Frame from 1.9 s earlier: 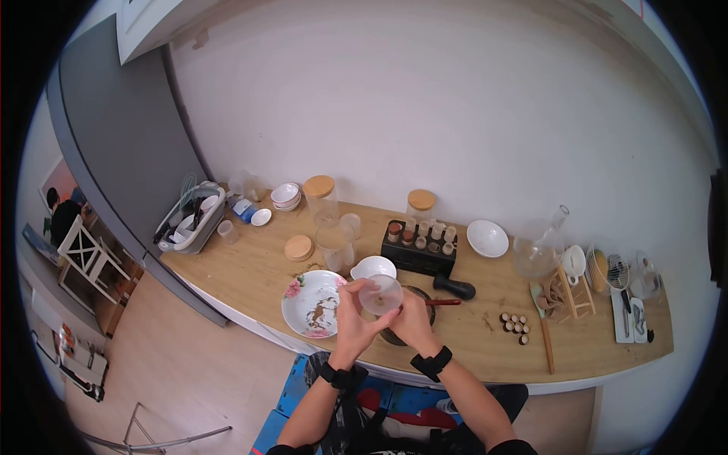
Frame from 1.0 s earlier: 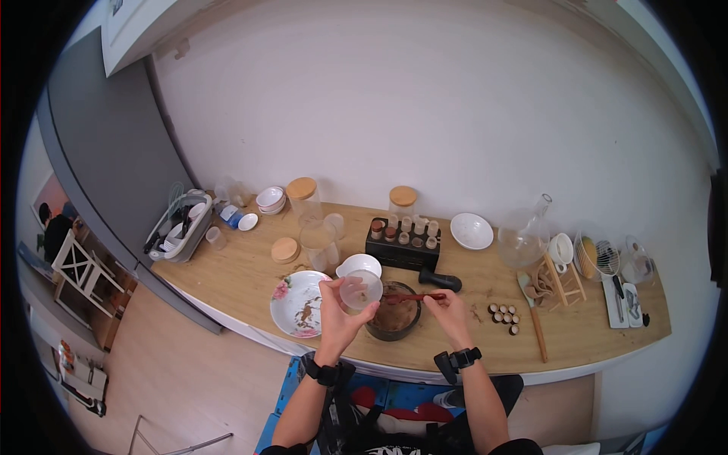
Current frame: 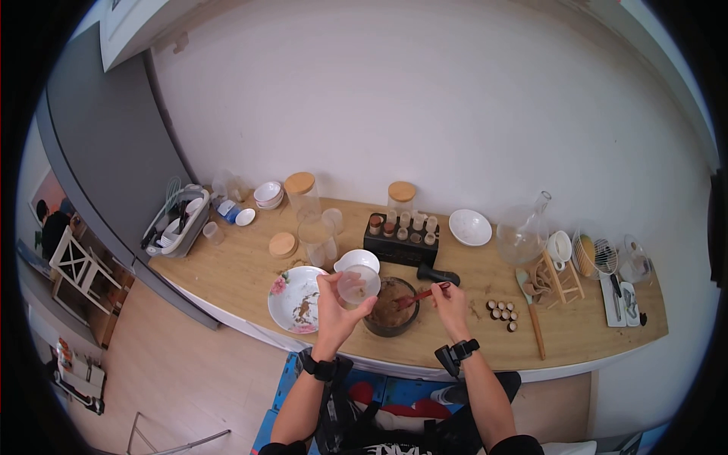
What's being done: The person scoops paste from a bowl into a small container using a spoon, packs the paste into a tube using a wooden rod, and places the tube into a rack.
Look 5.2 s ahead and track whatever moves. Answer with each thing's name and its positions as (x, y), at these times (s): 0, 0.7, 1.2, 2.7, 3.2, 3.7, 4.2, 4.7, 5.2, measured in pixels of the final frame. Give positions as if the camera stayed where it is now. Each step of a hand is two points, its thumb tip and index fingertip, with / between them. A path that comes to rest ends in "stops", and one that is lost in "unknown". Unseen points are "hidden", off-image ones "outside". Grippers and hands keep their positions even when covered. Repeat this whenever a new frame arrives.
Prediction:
red spatula: (422, 295) (422, 251) (396, 265) (422, 300) (436, 261) (405, 255) (400, 259) (419, 248) (414, 282)
right hand: (434, 285)/(432, 290) (451, 235)/(445, 240) (418, 256)/(415, 255) (431, 286)/(431, 292) (457, 245)/(453, 252) (429, 239)/(424, 241) (422, 246)/(417, 247) (446, 238)/(441, 239) (423, 278)/(426, 276)

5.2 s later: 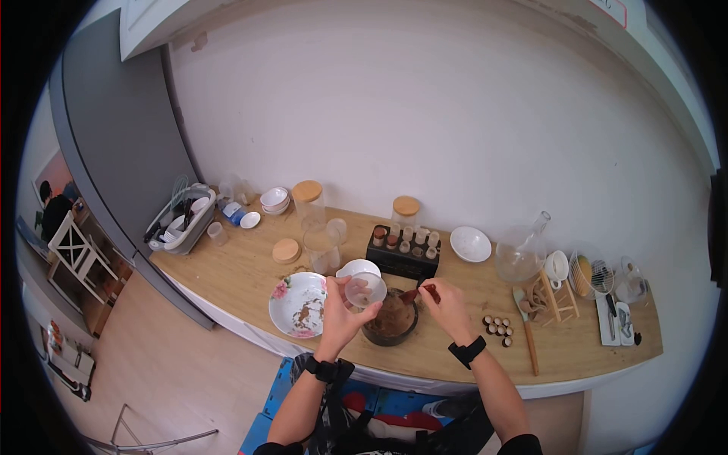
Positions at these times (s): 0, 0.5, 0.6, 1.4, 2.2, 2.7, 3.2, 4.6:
red spatula: (416, 292) (419, 297) (425, 294) (414, 267) (428, 261) (418, 311) (417, 305) (410, 266)
right hand: (425, 289)/(427, 287) (431, 286)/(431, 288) (437, 282)/(435, 286) (440, 254)/(434, 256) (446, 262)/(442, 260) (433, 300)/(431, 304) (434, 296)/(431, 300) (436, 262)/(431, 258)

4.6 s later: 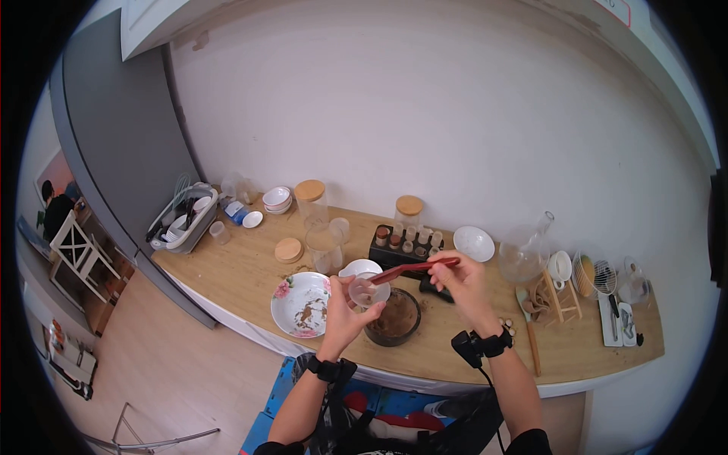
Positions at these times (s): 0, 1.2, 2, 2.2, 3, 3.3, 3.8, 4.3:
red spatula: (413, 267) (425, 303) (436, 257) (415, 262) (410, 267) (427, 263) (419, 303) (420, 306)
right hand: (439, 263)/(434, 259) (431, 293)/(429, 298) (460, 238)/(455, 248) (434, 238)/(430, 249) (424, 247)/(420, 253) (451, 247)/(445, 254) (438, 298)/(433, 298) (435, 299)/(432, 301)

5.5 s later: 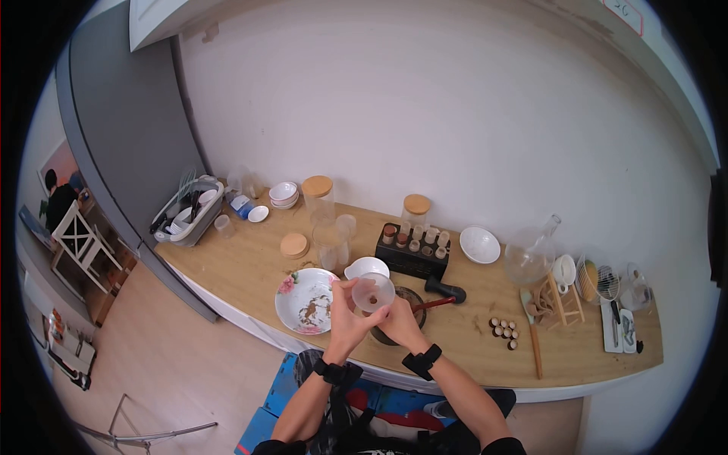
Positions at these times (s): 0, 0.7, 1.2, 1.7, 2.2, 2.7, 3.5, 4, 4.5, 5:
translucent plastic funnel: (373, 292) (332, 284) (319, 308) stops
clear test tube: hidden (376, 307) (387, 295) (404, 272) (398, 273) (400, 272) (395, 278) (397, 274) (396, 275) (387, 269)
left hand: (387, 307)/(358, 282) (348, 284)/(323, 275) (329, 301)/(306, 300) (323, 301)/(303, 298) (312, 302)/(296, 298) (317, 309)/(312, 306) (318, 314)/(317, 310) (320, 315)/(319, 312) (327, 311)/(326, 309) (369, 276)/(384, 274)
right hand: (373, 311)/(373, 296) (368, 313)/(373, 299) (383, 292)/(391, 286) (402, 263)/(408, 264) (393, 269)/(401, 265) (395, 267)/(404, 265) (391, 274)/(400, 266) (392, 269)/(403, 263) (390, 274)/(403, 263) (379, 269)/(394, 254)

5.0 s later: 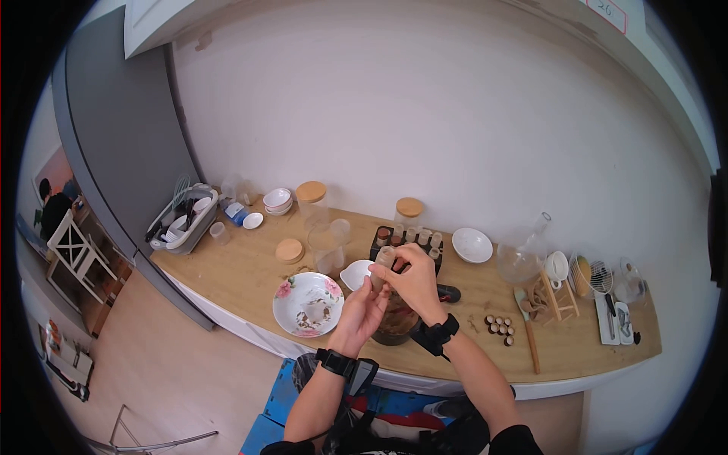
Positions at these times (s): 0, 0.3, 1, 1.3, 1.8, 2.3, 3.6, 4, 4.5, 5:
clear test tube: (382, 268) (369, 261) (323, 246) (305, 231) (322, 232) (316, 220) (323, 226) (321, 221) (322, 223) (385, 242)
left hand: (365, 277)/(380, 275) (356, 272)/(376, 271) (315, 253)/(324, 248) (291, 229)/(281, 228) (318, 222)/(308, 215) (327, 220)/(317, 209) (331, 224)/(321, 209) (328, 221)/(320, 213) (307, 221)/(304, 218) (348, 249)/(354, 251)
right hand: (375, 269)/(389, 253) (429, 270)/(433, 259) (451, 321)/(448, 324) (447, 326)/(445, 328) (445, 328)/(445, 330) (445, 329)/(445, 331) (445, 332)/(444, 332) (445, 332)/(444, 333) (478, 286)/(477, 280) (389, 242)/(391, 232)

